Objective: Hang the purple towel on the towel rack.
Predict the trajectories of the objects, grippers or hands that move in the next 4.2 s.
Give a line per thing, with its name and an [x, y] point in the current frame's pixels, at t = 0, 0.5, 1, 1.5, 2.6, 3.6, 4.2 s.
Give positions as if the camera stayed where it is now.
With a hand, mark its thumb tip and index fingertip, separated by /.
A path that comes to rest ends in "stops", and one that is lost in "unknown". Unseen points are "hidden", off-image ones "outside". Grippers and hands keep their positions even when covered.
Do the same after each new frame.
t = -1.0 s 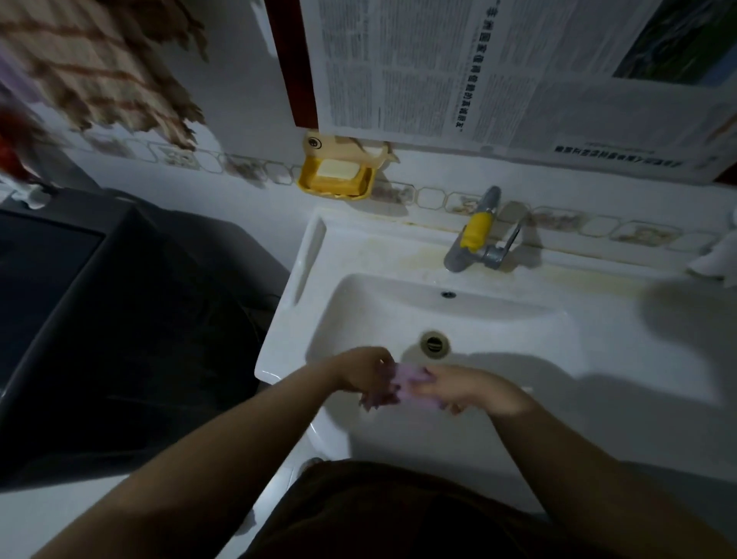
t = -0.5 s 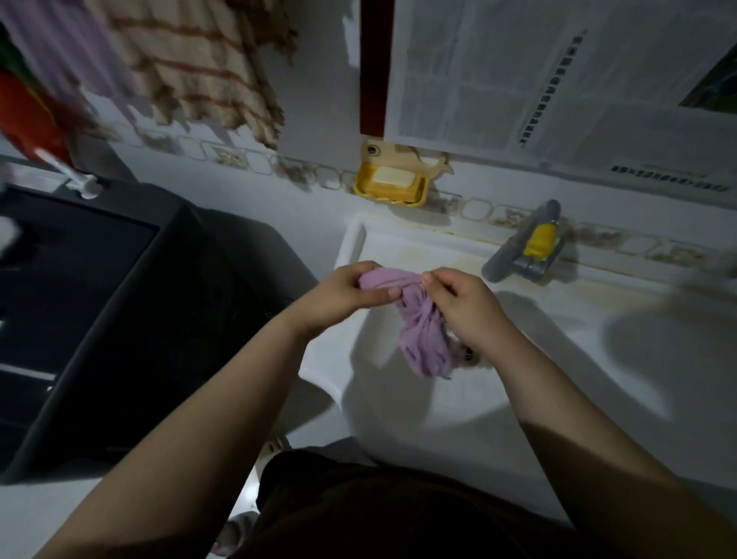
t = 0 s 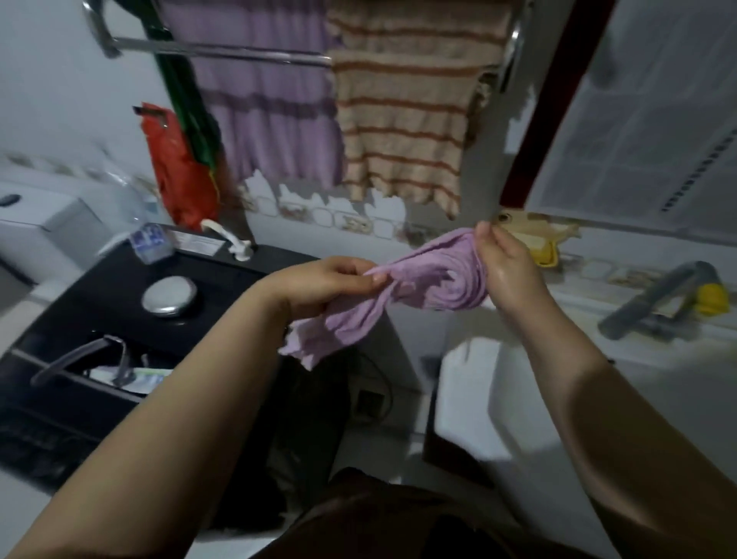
small purple towel: [401, 288] [357, 284] [271, 218] [206, 117] [252, 138] [234, 113] [252, 120]
left hand: [391, 272]/[391, 291] [294, 246]/[305, 248] [192, 83]/[197, 107] [140, 47]/[140, 15] [163, 17]/[162, 32] [104, 4]/[109, 13] [206, 59]/[202, 44]
right hand: [472, 222]/[459, 247] [329, 224]/[357, 241] [340, 221]/[348, 222] outside [305, 4]/outside [278, 5]/[295, 9] [313, 20]/[321, 23]

